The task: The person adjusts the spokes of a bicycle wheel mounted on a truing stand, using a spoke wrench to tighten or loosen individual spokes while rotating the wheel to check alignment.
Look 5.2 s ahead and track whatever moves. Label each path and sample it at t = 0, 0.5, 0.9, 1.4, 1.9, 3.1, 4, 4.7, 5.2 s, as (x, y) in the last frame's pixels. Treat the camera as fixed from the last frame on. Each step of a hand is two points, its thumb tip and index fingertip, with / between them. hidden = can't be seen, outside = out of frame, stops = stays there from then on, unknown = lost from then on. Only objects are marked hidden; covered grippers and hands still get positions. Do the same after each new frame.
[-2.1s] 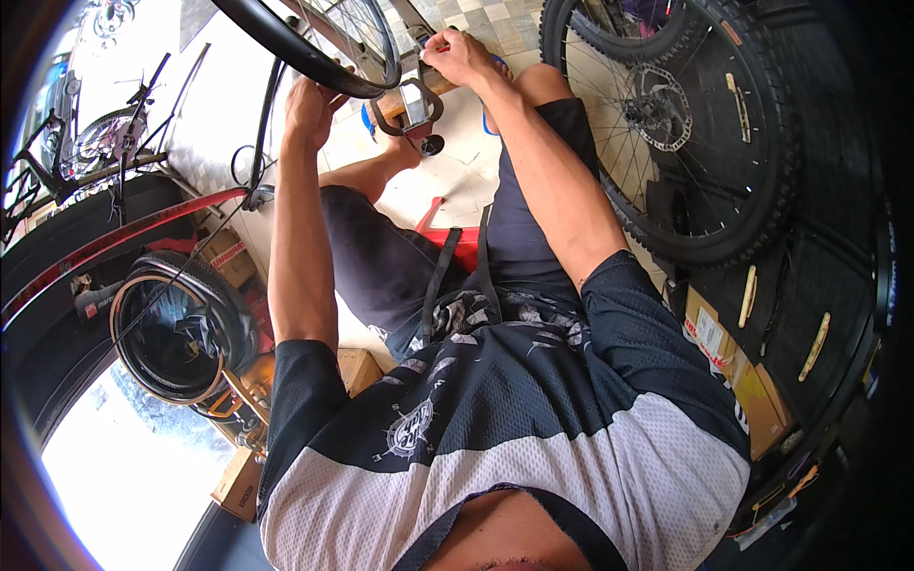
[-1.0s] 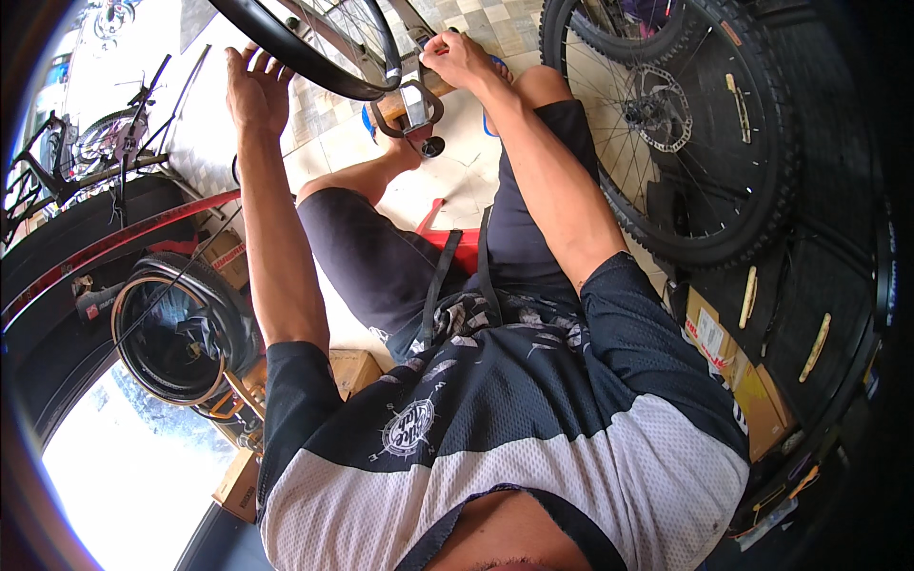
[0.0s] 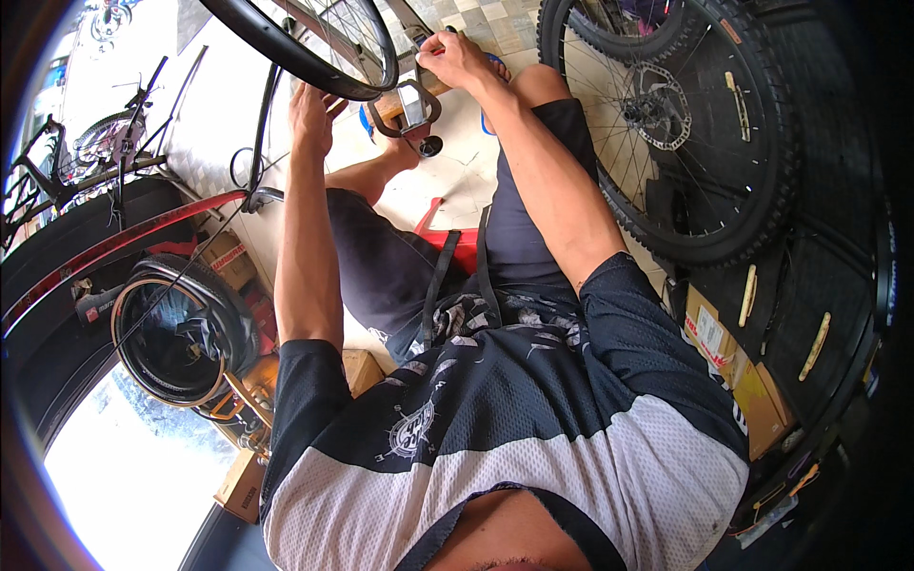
black tireless bicycle wheel: (307, 36) (307, 36) (306, 37) (305, 37) (294, 33) (279, 50) (271, 43) stops
small red spoke wrench: hidden hidden (433, 55) (424, 62) (402, 59) (378, 76) (374, 78) (363, 84) (391, 76)
left hand: (314, 75)/(329, 73) (328, 81)/(337, 77) (326, 78)/(337, 76) (333, 65)/(334, 62) (351, 73)/(348, 72) (363, 73)/(369, 73) (374, 69)/(365, 91) (359, 65)/(372, 65) (368, 64)/(370, 67)
right hand: (418, 57)/(428, 51) (419, 60)/(426, 51) (425, 65)/(429, 45) (428, 60)/(429, 46) (406, 60)/(409, 56) (375, 85)/(384, 81) (367, 87)/(369, 55) (364, 81)/(366, 78) (396, 74)/(384, 72)

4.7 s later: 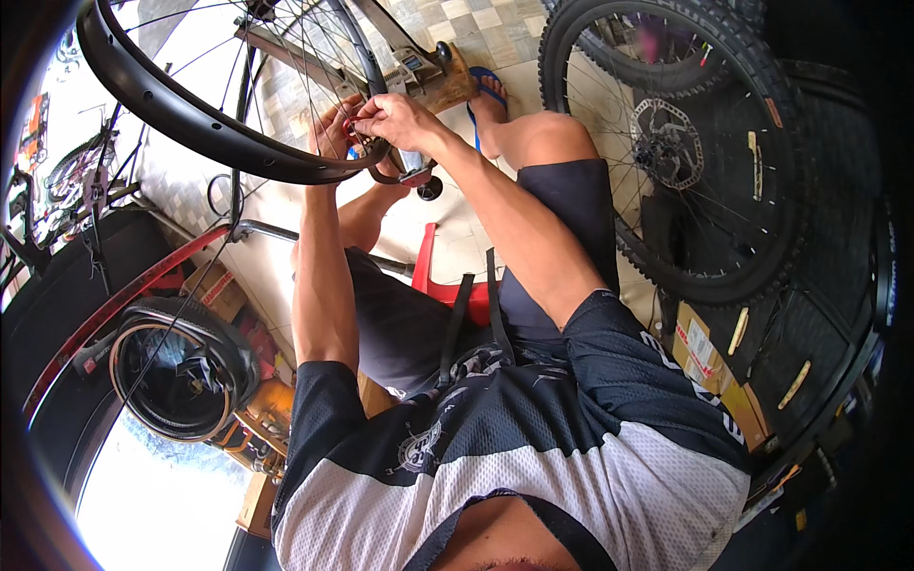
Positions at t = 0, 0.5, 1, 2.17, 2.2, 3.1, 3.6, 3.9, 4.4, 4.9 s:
small red spoke wrench: (351, 126) (381, 111) (373, 103) (358, 124) (358, 125) (371, 116) (366, 118) (365, 117) (361, 121) (349, 97)
left hand: (345, 102)/(359, 97) (356, 100)/(357, 100) (362, 103)/(363, 115) (337, 105)/(351, 109) (340, 107)/(353, 109) (351, 111)/(352, 110) (347, 112)/(362, 117) (358, 106)/(354, 128) (329, 97)/(343, 123) (354, 111)/(361, 105)
right hand: (353, 123)/(354, 117) (387, 109)/(374, 106) (374, 117)/(367, 90) (359, 124)/(358, 110) (359, 122)/(358, 112) (374, 115)/(364, 114) (362, 130)/(365, 97) (361, 130)/(364, 97) (360, 125)/(363, 96) (358, 96)/(357, 98)

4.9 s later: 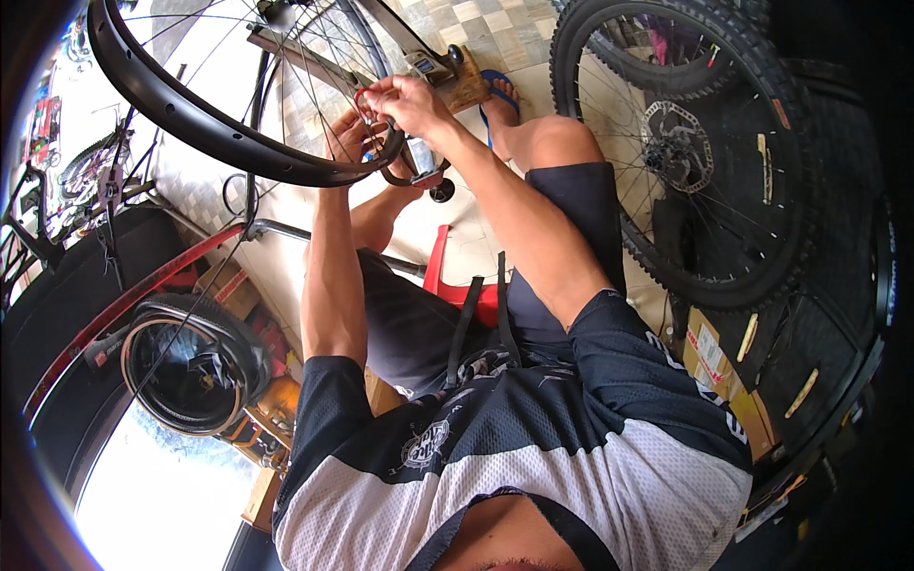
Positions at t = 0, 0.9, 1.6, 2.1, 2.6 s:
small red spoke wrench: (361, 100) (382, 112) (388, 115) (381, 116) (387, 88)
left hand: (366, 114)/(373, 107) (368, 112)/(382, 113) (382, 107)/(377, 123) (338, 99)/(347, 111) (298, 114)/(309, 127)
right hand: (370, 100)/(369, 101) (379, 127)/(384, 99) (389, 117)/(390, 110) (385, 112)/(391, 109) (392, 91)/(399, 93)

